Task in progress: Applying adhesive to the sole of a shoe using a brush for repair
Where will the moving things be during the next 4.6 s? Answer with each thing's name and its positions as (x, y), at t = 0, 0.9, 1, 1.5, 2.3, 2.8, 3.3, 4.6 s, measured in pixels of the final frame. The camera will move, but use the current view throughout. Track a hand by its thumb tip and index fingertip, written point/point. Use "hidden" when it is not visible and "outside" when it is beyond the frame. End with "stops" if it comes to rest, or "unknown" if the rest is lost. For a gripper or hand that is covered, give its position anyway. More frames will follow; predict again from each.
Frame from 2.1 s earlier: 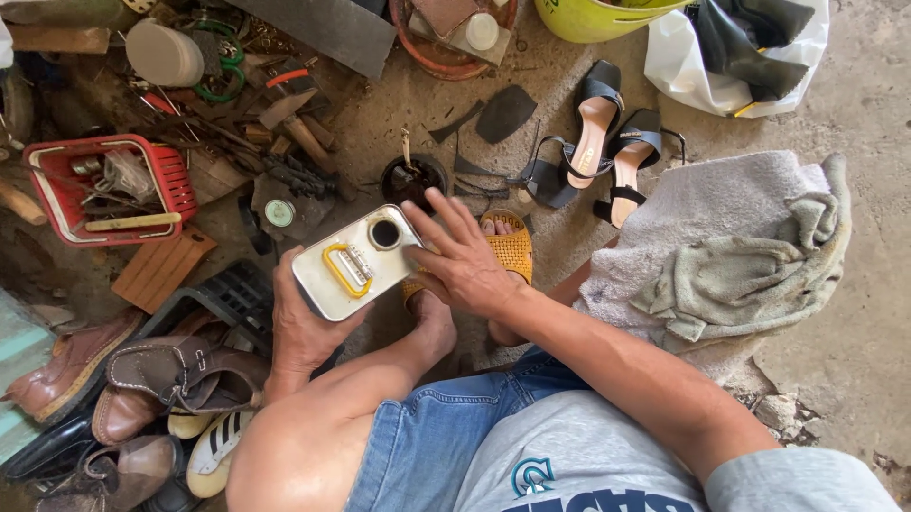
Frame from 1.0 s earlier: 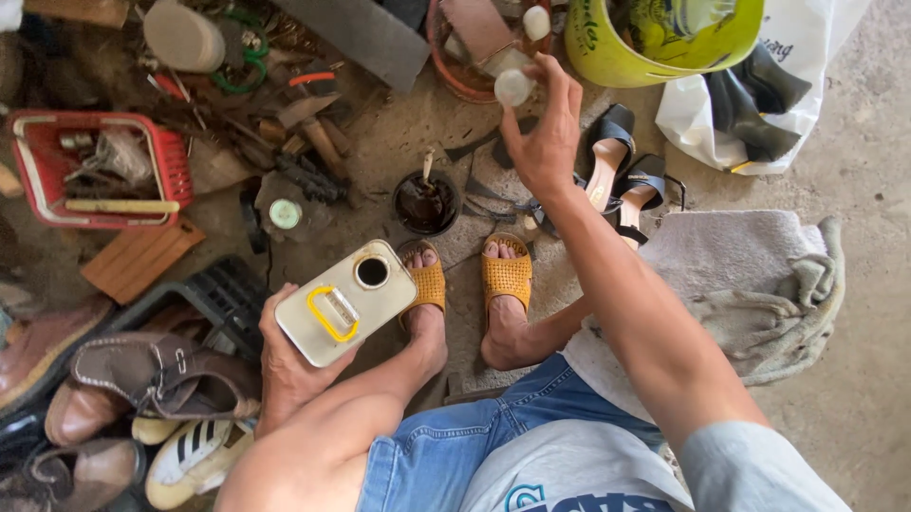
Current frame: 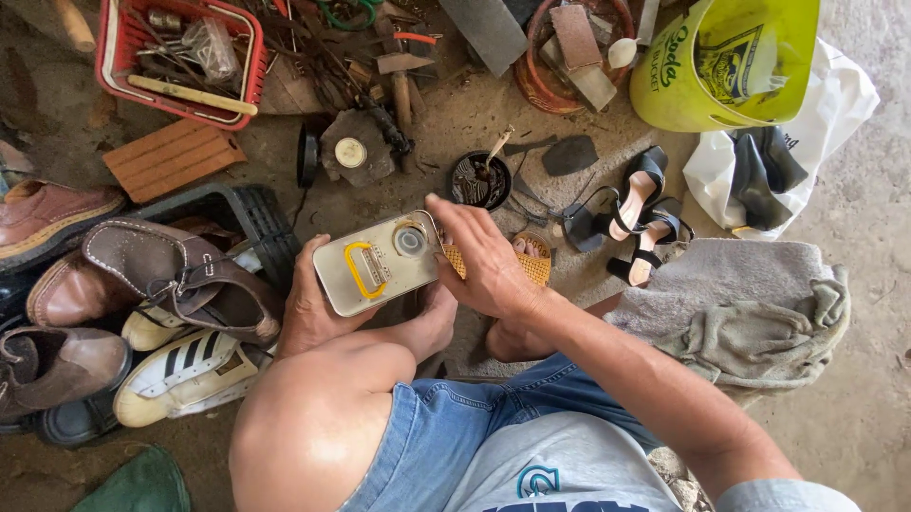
adhesive tin with yellow handle: (379, 263) (348, 276) (357, 269) stops
translucent plastic plug: (408, 240) (368, 261) (369, 260) (372, 259) (369, 259) (367, 261) (367, 261) hidden
round metal screw cap: (350, 152) (350, 152) (350, 152) (350, 152) (350, 152) (350, 152) (342, 204) (337, 265)
left hand: (402, 300)/(332, 233) (311, 311)/(288, 291) (324, 301)/(304, 277) (359, 264)/(348, 242) (359, 263)/(350, 248) (353, 178)/(342, 151) (355, 217)/(332, 197) (391, 279)/(365, 250)
right hand: (450, 262)/(428, 195) (374, 277)/(410, 203) (372, 276)/(410, 205) (365, 265)/(408, 200) (371, 269)/(392, 191) (534, 208)/(511, 198) (556, 199)/(498, 207) (564, 215)/(490, 215)

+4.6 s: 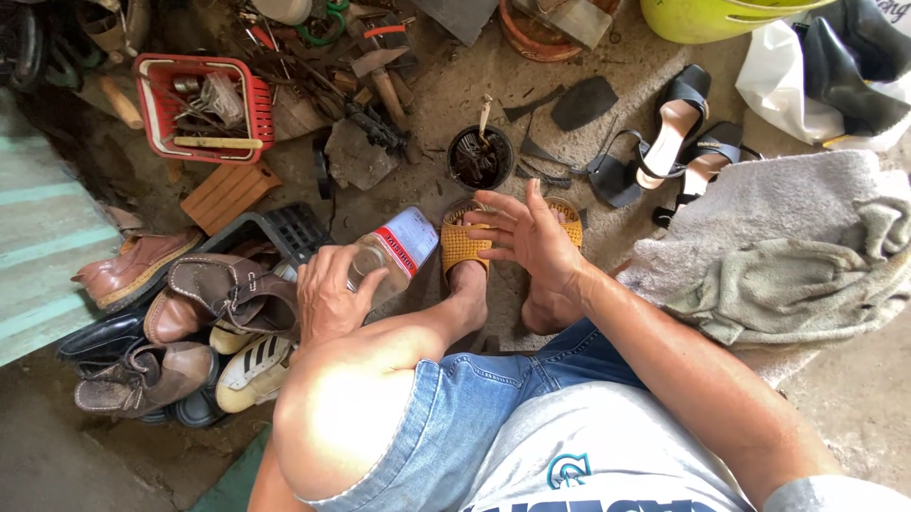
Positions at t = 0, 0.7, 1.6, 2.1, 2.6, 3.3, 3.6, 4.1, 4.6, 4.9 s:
adhesive tin with yellow handle: (387, 256) (387, 256) (46, 217) (64, 161) (19, 145) (52, 158) stops
round metal screw cap: (363, 263) outside stops
grey-green rag: (790, 289) (790, 289) (790, 289) (790, 289) (790, 289) (790, 289) (653, 226) (538, 280) (493, 418) (405, 402)
left hand: (389, 274)/(359, 252) (393, 305)/(351, 234) (12, 236)/outside (47, 149)/outside (52, 161)/outside (485, 222)/(485, 188) (624, 260)/(620, 248) (556, 264)/(564, 220) (466, 384)/(453, 392) (345, 388)/(363, 383)
right hand: (541, 182)/(476, 194) (549, 179)/(491, 185) (532, 274)/(521, 214) unknown

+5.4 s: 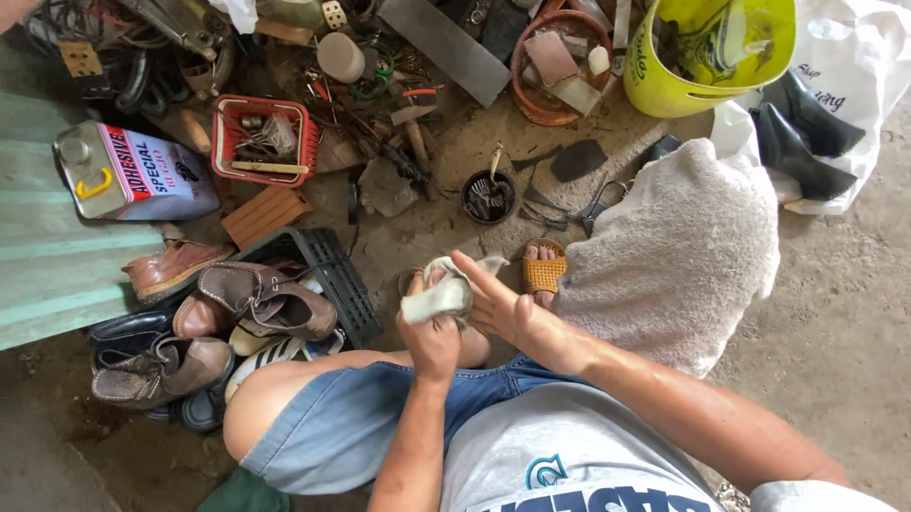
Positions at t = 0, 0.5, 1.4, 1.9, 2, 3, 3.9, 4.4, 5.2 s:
grey-green rag: (444, 292) (443, 295) (360, 287) (437, 278) (436, 280) (770, 137) (738, 161) (713, 153) (754, 151)
black glue cup: (488, 198) (488, 198) (488, 198) (488, 198) (488, 198) (488, 198) (499, 258) (504, 255) (494, 247)
pale-handled glue brush: (495, 162) (495, 162) (495, 162) (495, 162) (495, 162) (495, 162) hidden hidden (490, 240)
left hand: (436, 281)/(434, 272) (431, 285)/(442, 272) (340, 305)/(352, 278) (433, 272)/(435, 265) (431, 275)/(435, 268) (511, 212)/(454, 164) (521, 266)/(486, 216) (514, 239)/(503, 244) (481, 257)/(482, 262)
right hand: (544, 291)/(456, 240) (449, 311)/(433, 294) (469, 296)/(447, 269) (442, 312)/(437, 298) (443, 317)/(449, 306) (761, 157)/(788, 155) (797, 177)/(805, 171) (749, 168)/(764, 158) (791, 185)/(781, 157)

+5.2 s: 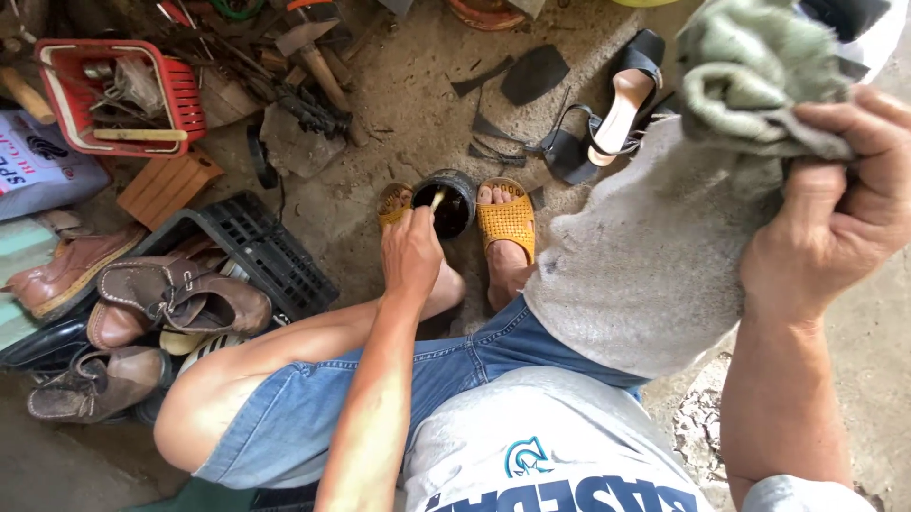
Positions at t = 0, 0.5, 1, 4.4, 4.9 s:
grey-green rag: (762, 78) (779, 125) (606, 176) outside outside
pale-handled glue brush: (436, 202) (420, 220) hidden (402, 222) (402, 222)
black pointed high-heel pump: hidden hidden hidden (891, 85) (871, 133)
left hand: (429, 221)/(432, 225) (403, 228)/(393, 223) (515, 214)/(518, 193) (274, 245)/(273, 223) (294, 219)/(296, 200)
right hand: (812, 159)/(805, 118) (841, 139)/(860, 134) (582, 249)/(576, 224) outside outside

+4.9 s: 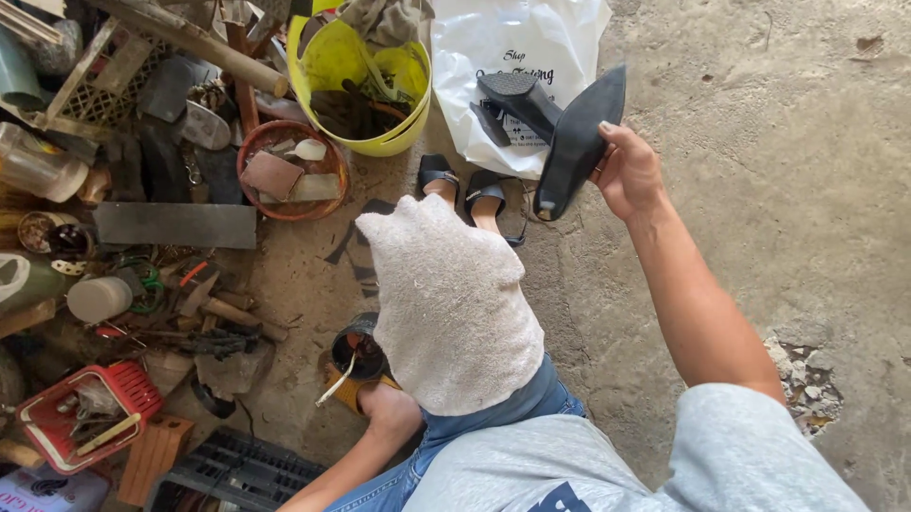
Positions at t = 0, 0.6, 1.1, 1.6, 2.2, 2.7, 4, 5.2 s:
pale-handled glue brush: (337, 381) (349, 369) (354, 360) (331, 374) (360, 371) (359, 363) (335, 366) (340, 375)
black pointed high-heel pump: (578, 139) (526, 245) (364, 224) (233, 272) (263, 262) (258, 282) (239, 295) (242, 292)
left hand: (256, 434)/(251, 417) (350, 382)/(334, 381) (349, 380)/(356, 380) (320, 402)/(329, 394) (353, 380)/(362, 385) (355, 378)/(362, 378) (342, 383)/(350, 385) (354, 381)/(358, 391)
right hand: (601, 121)/(591, 120) (536, 214)/(529, 215) (380, 214)/(347, 167) (240, 246)/(264, 251) (267, 235)/(286, 234) (259, 250)/(281, 253) (241, 264)/(266, 266) (244, 260)/(270, 265)

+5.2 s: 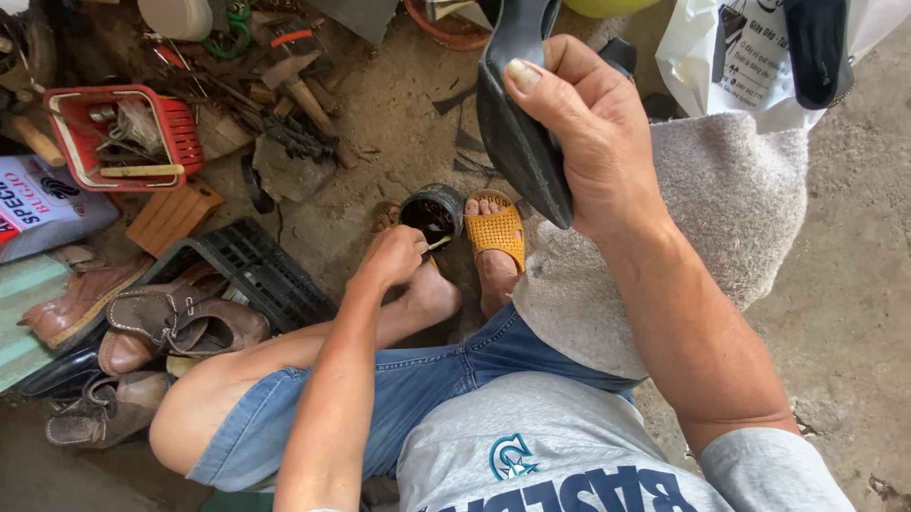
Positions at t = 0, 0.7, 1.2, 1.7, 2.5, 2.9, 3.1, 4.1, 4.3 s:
pale-handled glue brush: (436, 245) (411, 224) (448, 233) (450, 266) (450, 266) (450, 266) hidden hidden hidden
black pointed high-heel pump: (521, 121) (508, 118) outside (856, 88) (806, 135) stops
black block-heel strap sandal: hidden hidden (732, 133) (732, 133) (762, 202) outside outside (708, 304) (714, 306)
left hand: (419, 249)/(418, 259) (406, 234)/(411, 242) (407, 236)/(395, 260) (363, 243)/(343, 232) (410, 277)/(380, 247) (629, 307)/(629, 205) (675, 335)/(664, 221) (573, 253)/(536, 166) (581, 251)/(540, 162)
right hand: (514, 68)/(526, 95) (512, 65)/(521, 88) outside (761, 123)/(799, 102) (700, 207)/(711, 184) (905, 435)/(812, 343) (813, 423)/(719, 363) (801, 245)/(780, 196) (694, 395)/(823, 300)

